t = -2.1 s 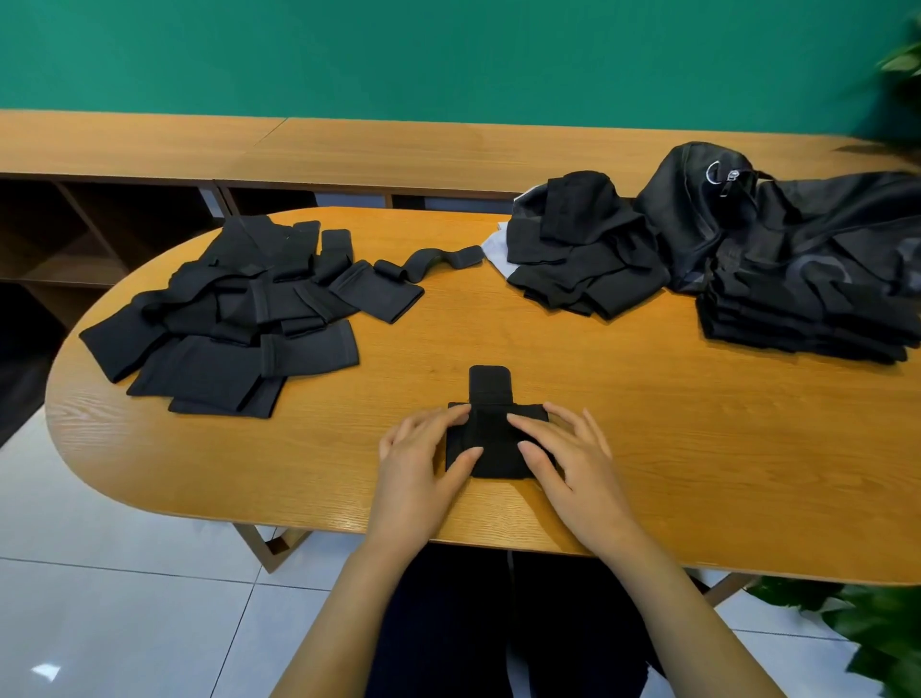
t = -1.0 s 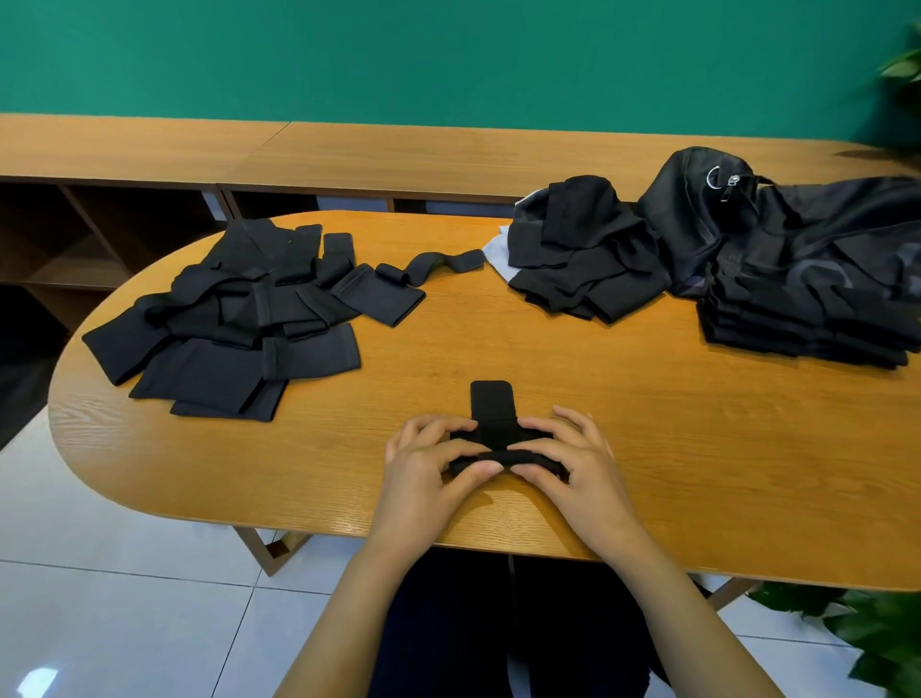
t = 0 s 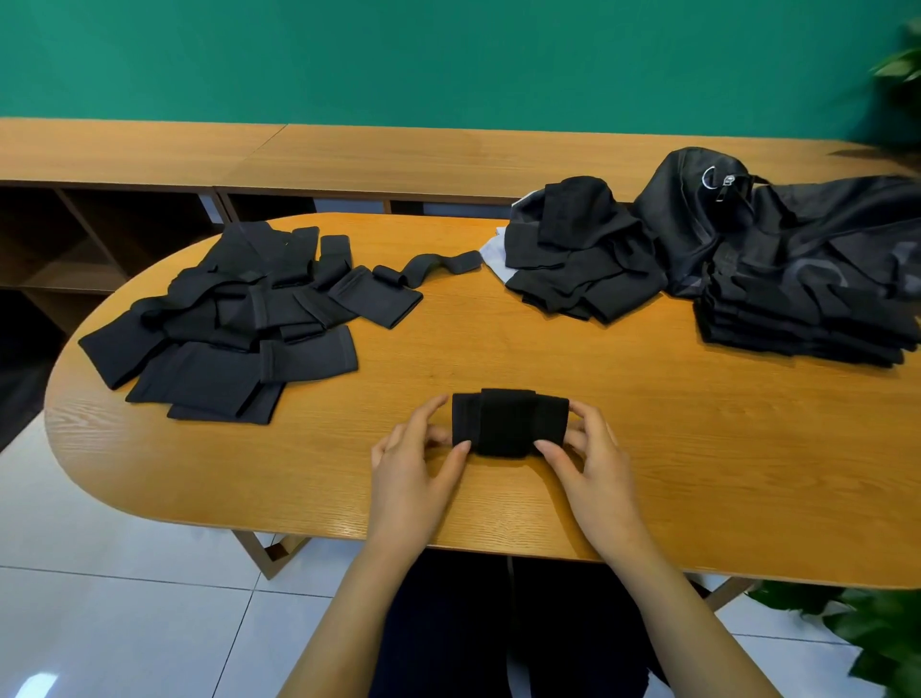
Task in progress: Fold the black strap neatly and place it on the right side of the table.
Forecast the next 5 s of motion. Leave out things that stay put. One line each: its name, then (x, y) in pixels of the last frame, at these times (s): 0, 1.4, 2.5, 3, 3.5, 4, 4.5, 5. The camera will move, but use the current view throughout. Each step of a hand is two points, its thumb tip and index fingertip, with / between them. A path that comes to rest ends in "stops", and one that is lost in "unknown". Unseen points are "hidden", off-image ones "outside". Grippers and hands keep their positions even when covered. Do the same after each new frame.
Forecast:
black wrist strap: (508, 422) (687, 398) (858, 385) stops
black wrist strap: (384, 292) (384, 292) (384, 292) (384, 292) (396, 314) (473, 384) (490, 404) (482, 411)
left hand: (470, 439)/(447, 385) (570, 409)/(561, 388) (560, 385)/(552, 370) (360, 362)/(345, 340) (350, 358)/(335, 332) (349, 363)/(335, 343) (492, 456)/(481, 403) (478, 447)/(473, 430)
right hand: (536, 439)/(555, 400) (696, 416)/(673, 393) (640, 383)/(640, 343) (412, 366)/(420, 333) (396, 361)/(399, 328) (497, 433)/(492, 417) (516, 452)/(506, 418) (485, 461)/(490, 414)

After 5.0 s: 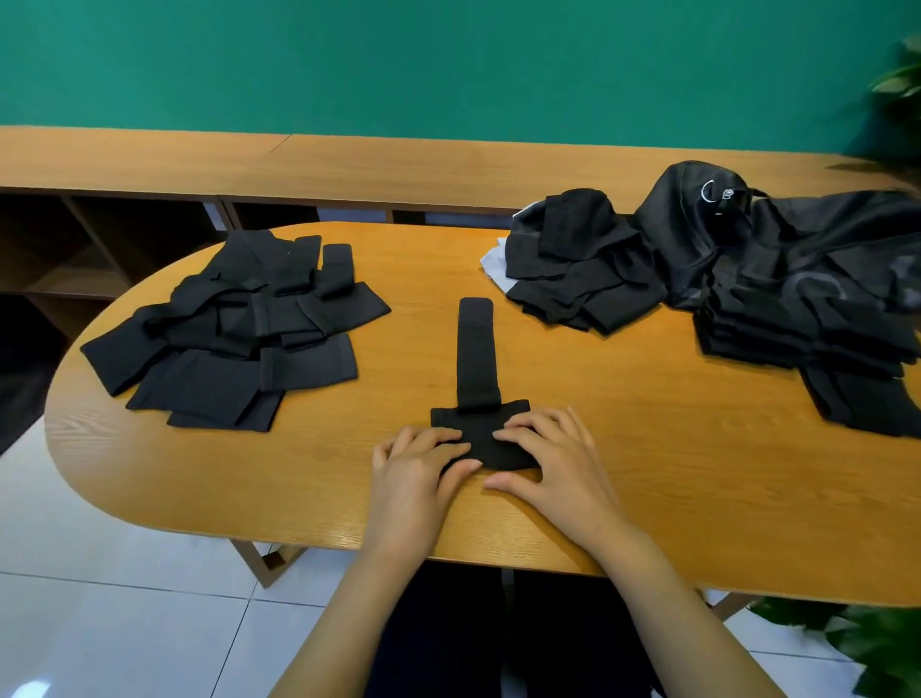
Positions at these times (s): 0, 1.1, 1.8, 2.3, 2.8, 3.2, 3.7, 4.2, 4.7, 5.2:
black wrist strap: (481, 422) (484, 438) (485, 420) (484, 428) (482, 424) (481, 431) (483, 441) (486, 442) (482, 427) (481, 438)
left hand: (476, 458)/(471, 440) (468, 453)/(465, 435) (449, 446)/(416, 393) (472, 459)/(466, 433) (477, 460)/(472, 434) (482, 458)/(477, 451) (479, 466)/(474, 448) (484, 462)/(473, 447) (468, 447)/(466, 442) (463, 450)/(435, 461)
right hand: (483, 472)/(488, 425) (501, 457)/(504, 430) (517, 444)/(542, 381) (516, 442)/(505, 414) (494, 460)/(487, 425) (499, 461)/(491, 450) (496, 465)/(492, 443) (503, 455)/(501, 440) (511, 444)/(522, 411) (510, 445)/(533, 385)

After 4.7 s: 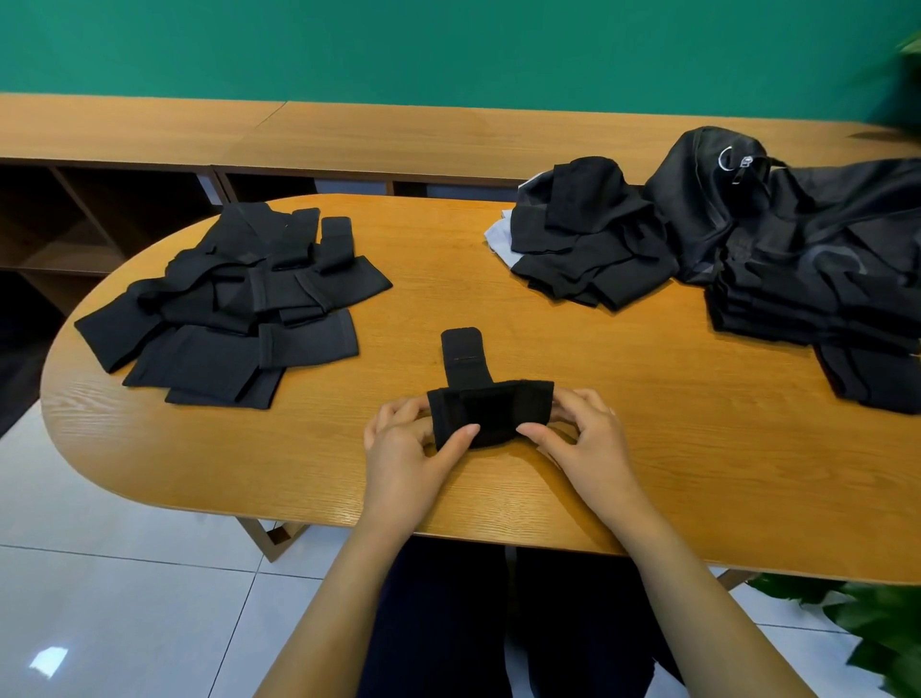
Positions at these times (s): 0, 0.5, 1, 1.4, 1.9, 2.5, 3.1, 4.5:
black wrist strap: (488, 404) (487, 416) (485, 415) (487, 408) (491, 426) (497, 425) (494, 421) (623, 375)
left hand: (475, 425)/(471, 420) (469, 428)/(440, 438) (506, 460)/(476, 396) (486, 433)/(479, 408) (492, 447)/(485, 431) (488, 444)/(484, 429) (476, 427)/(466, 422) (571, 409)/(536, 355)
right hand: (518, 422)/(529, 388) (516, 423)/(541, 361) (518, 411)/(502, 387) (499, 445)/(491, 405) (506, 441)/(497, 426) (511, 433)/(503, 416) (509, 422)/(515, 409) (629, 428)/(625, 398)

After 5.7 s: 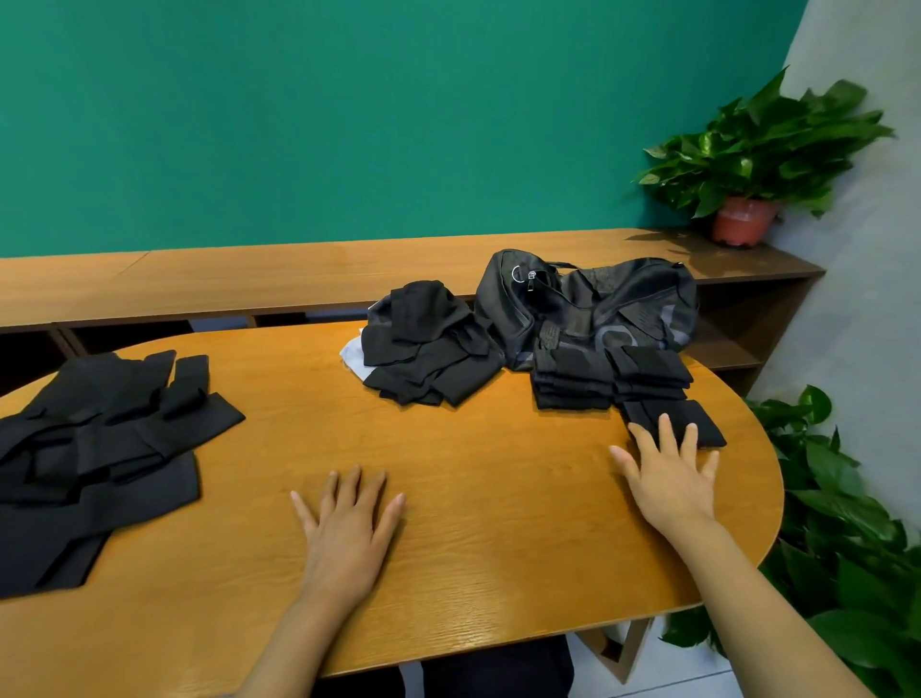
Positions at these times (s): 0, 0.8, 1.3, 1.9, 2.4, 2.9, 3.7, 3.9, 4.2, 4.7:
black wrist strap: (681, 422) (632, 424) stops
black wrist strap: (141, 492) (141, 492) (232, 494) (265, 501) (345, 515) (392, 499) (393, 508) (394, 505) (395, 501) (387, 505)
black wrist strap: (194, 423) (194, 423) (194, 423) (194, 423) (210, 403) (216, 408) (190, 390) (188, 389) (184, 388) (173, 392)
left hand: (399, 495)/(382, 462) (211, 503)/(191, 478) (230, 518)/(265, 494) (226, 462)/(238, 444) (186, 450)/(219, 416) (218, 452)/(230, 427) (201, 452)/(214, 434) stops
right hand: (616, 445)/(634, 422) (273, 524)/(291, 478) (281, 524)/(265, 487) (225, 514)/(234, 469) (323, 514)/(332, 502) (239, 486)/(249, 444) (268, 454)/(279, 477) (254, 463)/(265, 468) (219, 458)/(229, 455) (256, 431)/(251, 437)

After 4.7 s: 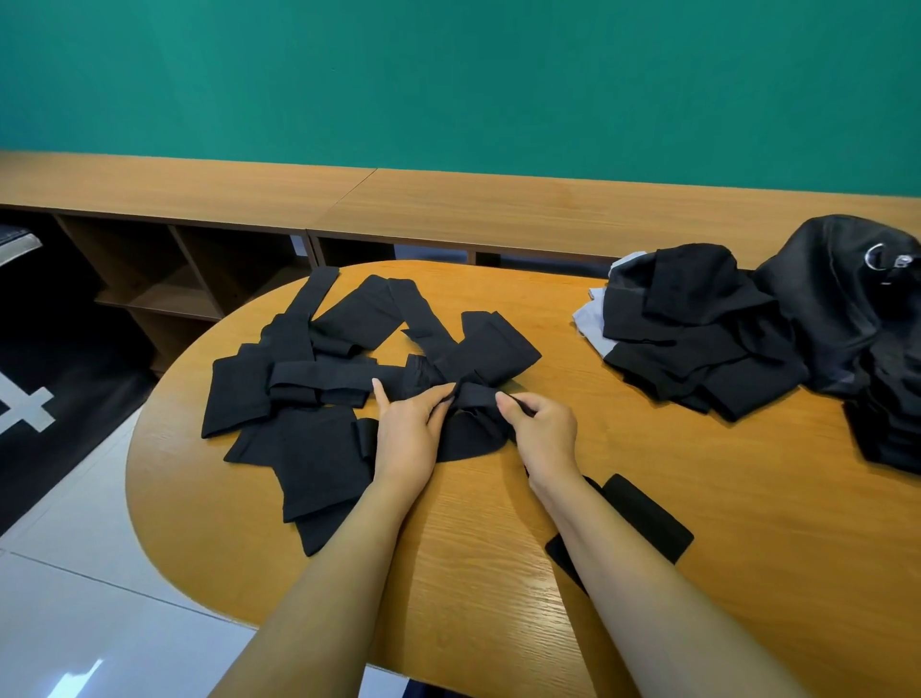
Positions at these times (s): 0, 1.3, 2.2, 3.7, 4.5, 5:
black wrist strap: (633, 521) (644, 579) (800, 670) (705, 654) (658, 588) (681, 624)
black wrist strap: (489, 353) (496, 410) stops
black wrist strap: (322, 461) (322, 461) (345, 462) (367, 465) (359, 461) (359, 476)
left hand: (440, 394)/(449, 378) (477, 431)/(469, 437) (504, 446)/(477, 401) (576, 463)/(565, 467) (475, 392)/(464, 343) (671, 611)/(669, 550)
right hand: (501, 393)/(494, 397) (630, 575)/(605, 531) (596, 571)/(593, 493) (597, 481)/(603, 481) (635, 472)/(630, 422) (681, 614)/(701, 550)

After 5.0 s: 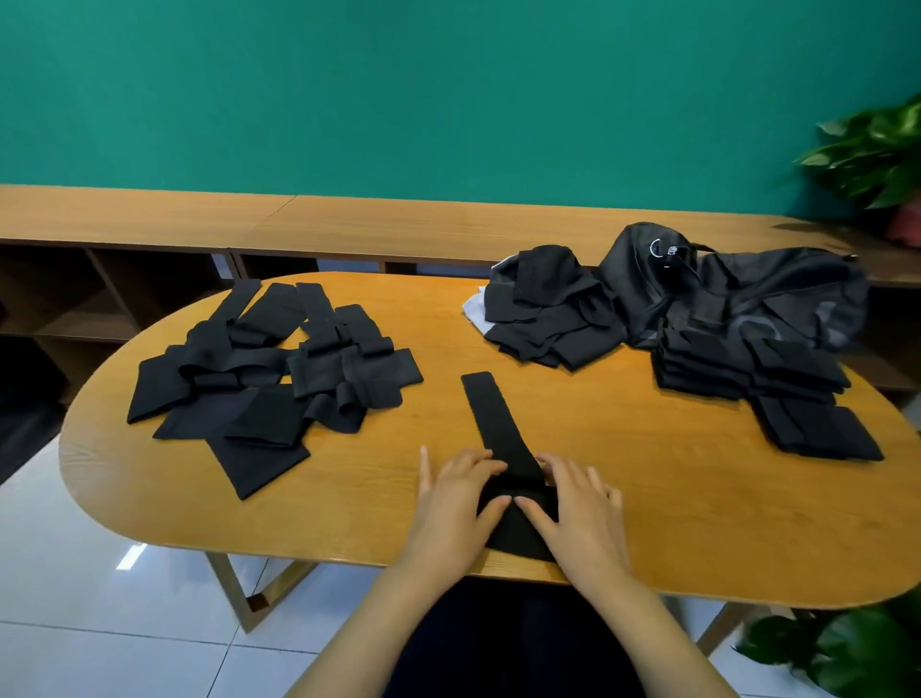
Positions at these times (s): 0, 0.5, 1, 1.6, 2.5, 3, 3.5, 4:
black wrist strap: (515, 492) (505, 497) (504, 490) (502, 484) (493, 465) (490, 474) (489, 467) (480, 448)
left hand: (506, 482)/(507, 445) (502, 535)/(491, 476) (488, 520)/(486, 491) (494, 509)/(485, 495) (462, 487)/(445, 443) (488, 512)/(480, 471) (488, 495)/(483, 467) (480, 470)/(476, 452)
right hand: (517, 488)/(533, 447) (520, 509)/(518, 476) (513, 547)/(505, 494) (512, 502)/(507, 498) (531, 487)/(548, 447) (515, 499)/(504, 466) (496, 510)/(496, 465) (490, 479)/(485, 452)

